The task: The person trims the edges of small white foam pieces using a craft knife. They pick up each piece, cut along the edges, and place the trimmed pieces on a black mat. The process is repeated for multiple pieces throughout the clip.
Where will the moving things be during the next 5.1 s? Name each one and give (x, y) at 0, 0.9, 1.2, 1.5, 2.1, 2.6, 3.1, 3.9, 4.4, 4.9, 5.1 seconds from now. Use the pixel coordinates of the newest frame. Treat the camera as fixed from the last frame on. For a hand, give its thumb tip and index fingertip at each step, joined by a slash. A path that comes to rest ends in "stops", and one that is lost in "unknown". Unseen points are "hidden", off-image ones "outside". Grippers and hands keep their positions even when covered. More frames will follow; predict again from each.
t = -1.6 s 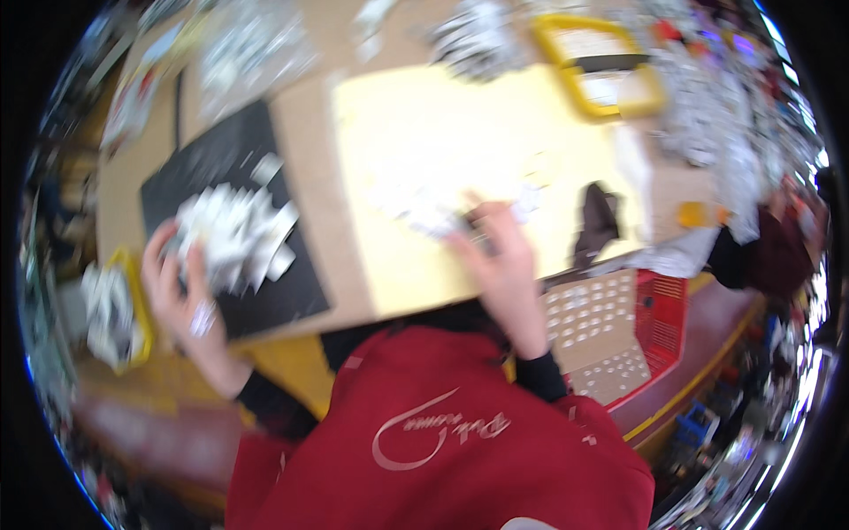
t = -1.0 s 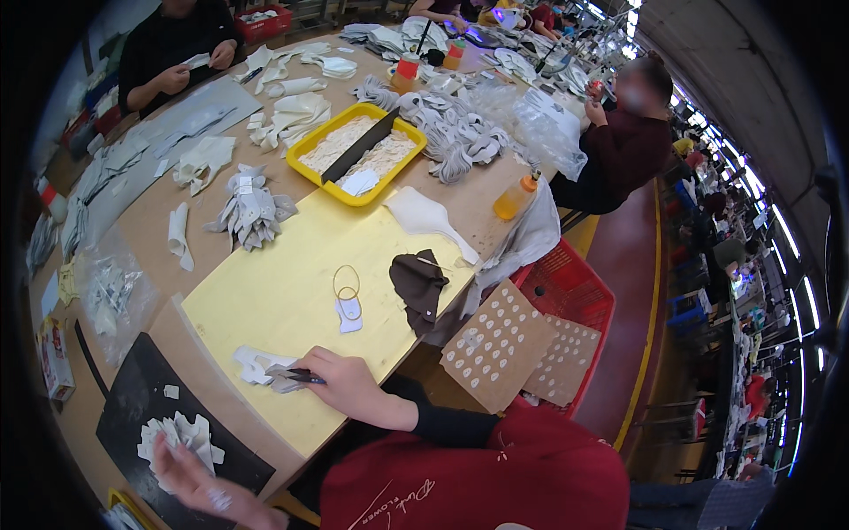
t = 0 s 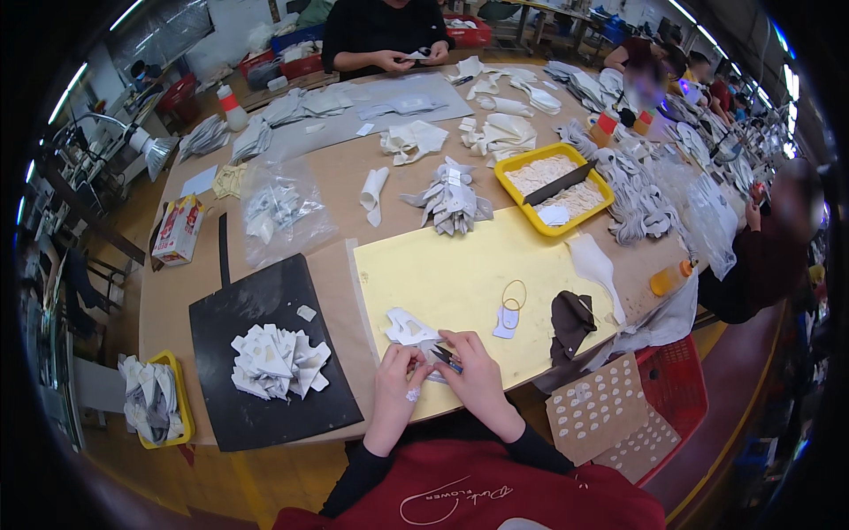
small dark thread snips: (447, 355) (454, 352) (459, 366) (465, 357) (441, 378) (447, 383) (443, 381) (438, 378) (441, 382) (433, 398) (454, 364)
white foam piece with window: (432, 360) (428, 362) (427, 363) (419, 370) (395, 367) (395, 370) (395, 370) (397, 366) (397, 355) (304, 343) (254, 342)
left hand: (429, 367)/(420, 359) (416, 367)/(403, 350) (420, 377)/(416, 363) (426, 386)/(426, 365) (412, 378)/(406, 357) (411, 381)/(407, 364) (411, 382)/(405, 363) (412, 379)/(406, 359) (402, 366)/(399, 353) (308, 355)/(305, 351) (251, 361)/(238, 354)
right hand: (442, 360)/(445, 340) (447, 357)/(453, 350) (434, 371)/(433, 350) (440, 368)/(442, 348) (430, 385)/(423, 363) (429, 385)/(421, 371) (431, 385)/(420, 369) (429, 382)/(418, 362) (445, 380)/(431, 372) (424, 409)/(408, 380) (441, 371)/(444, 343)

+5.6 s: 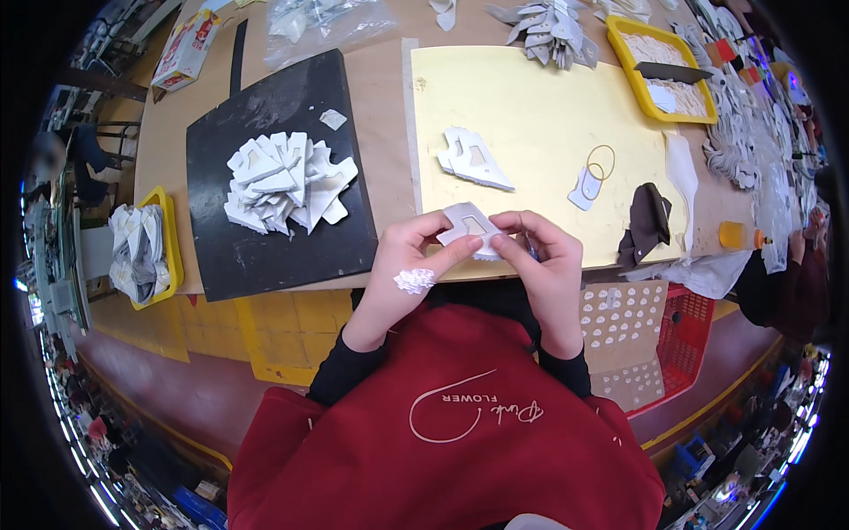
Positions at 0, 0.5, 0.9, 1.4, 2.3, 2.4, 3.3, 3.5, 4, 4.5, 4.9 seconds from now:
small dark thread snips: (527, 244) (505, 231) (505, 246) (508, 257) (493, 257) (527, 236) (504, 246) (503, 246) (508, 252) (507, 247) (497, 239)
white foam piece with window: (471, 229) (460, 240) (435, 224) (439, 230) (426, 195) (440, 211) stops
left hand: (479, 252)/(468, 223) (492, 248)/(491, 211) (466, 233)/(461, 207) (469, 238)/(469, 214) (439, 207)/(439, 191) (451, 229)/(450, 206) (458, 231)/(460, 199) stops
right hand: (493, 241)/(494, 225) (484, 226)/(485, 212) (484, 251)/(485, 210) (478, 251)/(479, 226) (477, 270)/(470, 212) (488, 240)/(497, 201) (484, 251)/(490, 208) (484, 251)/(489, 210) (484, 255)/(480, 228) (486, 249)/(482, 219) (491, 250)/(486, 217)

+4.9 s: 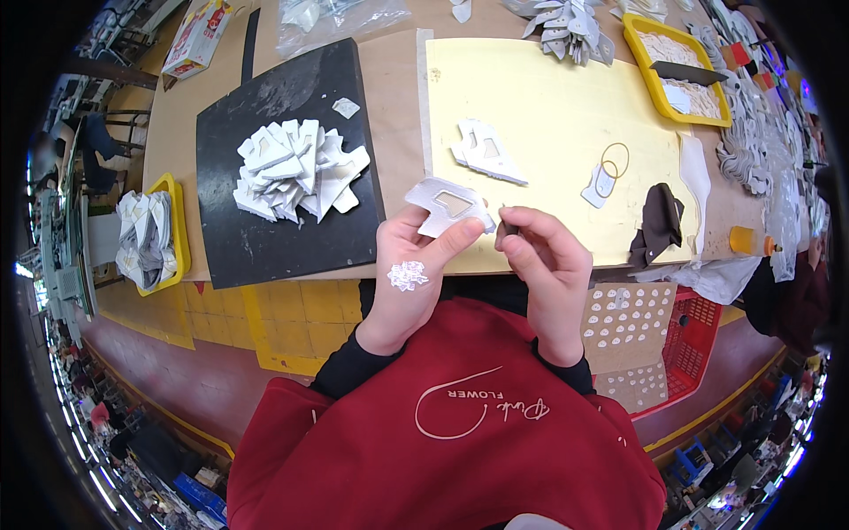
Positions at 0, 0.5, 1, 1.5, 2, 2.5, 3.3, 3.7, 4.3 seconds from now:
small dark thread snips: (508, 233) (517, 242) (513, 242) (506, 236) (547, 188) (544, 206) (529, 230) (517, 241) (516, 234)
white foam piece with window: (451, 205) (453, 209) (450, 208) (449, 206) (286, 164) (262, 166) hidden hidden hidden
white foam piece with window: (488, 148) (488, 148) (488, 148) (488, 148) (488, 148) (499, 181) (463, 215) (455, 212) (452, 217)
left hand: (471, 227)/(469, 192) (474, 227)/(471, 195) (473, 227)/(470, 194) (469, 226)/(469, 195) (292, 175)/(287, 161) (353, 185)/(322, 145) (489, 242)/(494, 216) (485, 233)/(488, 220) (486, 234)/(485, 223)
right hand: (501, 244)/(497, 210) (498, 242)/(492, 213) (489, 250)/(487, 212) (496, 245)/(489, 214) (522, 185)/(553, 140) (514, 196)/(515, 189) (498, 235)/(501, 214) (500, 246)/(503, 205) (499, 246)/(494, 220)

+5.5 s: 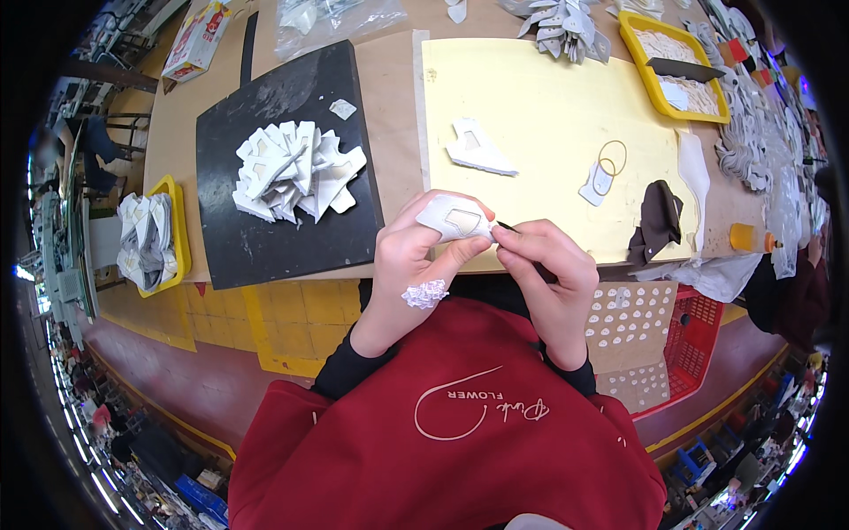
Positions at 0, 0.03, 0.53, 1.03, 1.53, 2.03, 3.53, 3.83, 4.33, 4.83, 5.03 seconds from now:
small dark thread snips: (520, 241) (520, 239) (519, 244) (520, 246) (520, 246) (514, 239) (510, 242) (504, 250) (521, 240) (506, 236) (509, 242)
white foam piece with window: (456, 219) (456, 217) (456, 215) (454, 214) (454, 215) (450, 211) (459, 205) (445, 184) (433, 185) (441, 206) (443, 209)
left hand: (489, 238)/(483, 224) (489, 238)/(483, 224) (483, 235)/(483, 223) (480, 235)/(480, 223) (484, 240)/(480, 223) (480, 236)/(478, 224) (477, 222)/(486, 209) (463, 200)/(468, 188) (453, 204)/(456, 191) (467, 228)/(465, 206) (470, 232)/(466, 212)
right hand: (501, 251)/(496, 226) (501, 250)/(496, 226) (499, 247)/(494, 221) (500, 246)/(494, 223) (500, 246)/(495, 223) (496, 245)/(489, 219) (514, 232)/(493, 208) (485, 266)/(478, 240) (506, 247)/(502, 201) (487, 241)/(490, 204) (491, 244)/(485, 213)

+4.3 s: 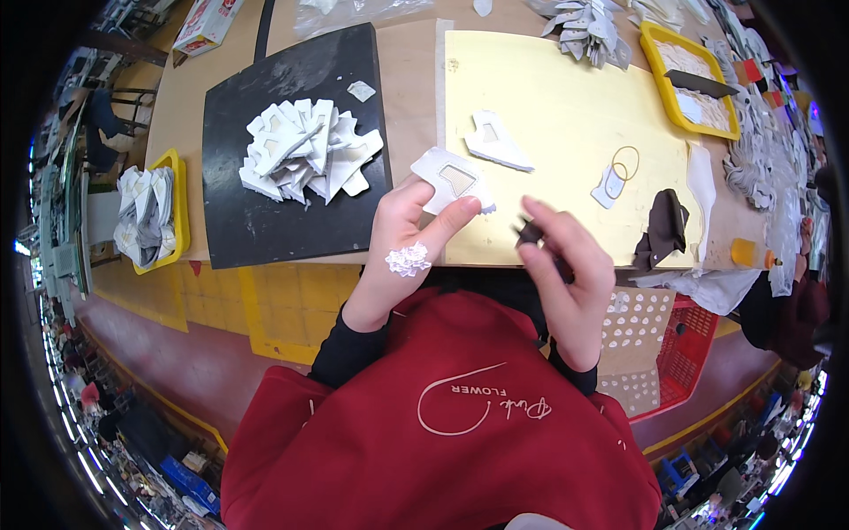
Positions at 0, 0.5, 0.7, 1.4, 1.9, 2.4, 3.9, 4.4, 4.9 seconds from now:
small dark thread snips: (539, 241) (523, 237) (526, 242) (526, 236) (522, 231) hidden (545, 209) (566, 220) (527, 213)
white foam piece with window: (452, 180) (460, 202) (463, 204) (466, 208) (470, 208) (454, 187) hidden hidden hidden
white foam piece with window: (495, 140) (495, 140) (495, 140) (495, 140) (495, 140) (495, 140) (501, 195) (484, 211) (459, 208)
left hand: (471, 201)/(474, 188) (485, 225)/(483, 203) (487, 229)/(484, 210) (489, 231)/(486, 213) (491, 228)/(484, 212) (472, 211)/(474, 196) (489, 195)/(485, 175) (491, 224)/(492, 200) (491, 229)/(486, 202)
right hand: (522, 247)/(522, 201) (503, 240)/(509, 203) (508, 243)/(505, 211) (509, 246)/(504, 217) (516, 239)/(510, 213) (531, 240)/(525, 212) (518, 208)/(514, 197) (523, 217)/(530, 192) (506, 227)/(510, 188)

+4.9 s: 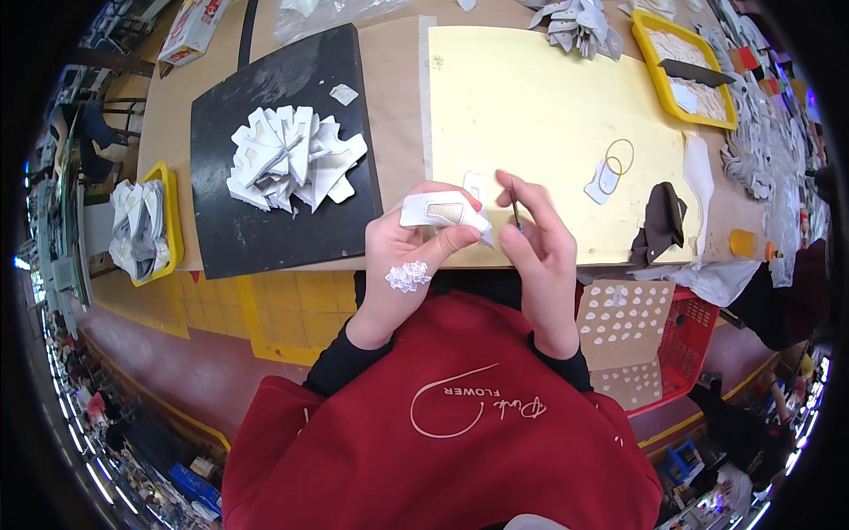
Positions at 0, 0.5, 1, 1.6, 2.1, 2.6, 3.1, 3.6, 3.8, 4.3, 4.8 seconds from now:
small dark thread snips: (516, 213) (511, 245) (510, 243) (513, 244) (473, 254) (486, 218) (552, 232) (524, 226) (517, 242) (521, 248) (517, 242)
white foam piece with window: (444, 212) (445, 218) (445, 216) (455, 201) (433, 172) (259, 147) stops
white foam piece with window: (474, 183) (474, 183) (474, 183) (474, 183) (474, 183) (460, 207) (481, 220) (456, 206) (458, 211) (458, 220) (460, 224)
left hand: (478, 232)/(472, 205) (483, 232)/(471, 213) (482, 232)/(472, 209) (474, 213)/(478, 189) (434, 190)/(428, 188) (243, 167)/(208, 152) (476, 234)/(481, 212) (484, 229)/(480, 192) (482, 229)/(472, 195) (484, 238)/(471, 216) (481, 241)/(468, 219)
right hand: (494, 229)/(497, 188) (495, 244)/(487, 215) (494, 250)/(483, 221) (527, 224)/(496, 204) (473, 281)/(449, 245) (472, 223)/(484, 203) (515, 234)/(509, 225) (500, 230)/(508, 187) (501, 245)/(503, 201) (504, 247)/(500, 217) (502, 249)/(496, 225)

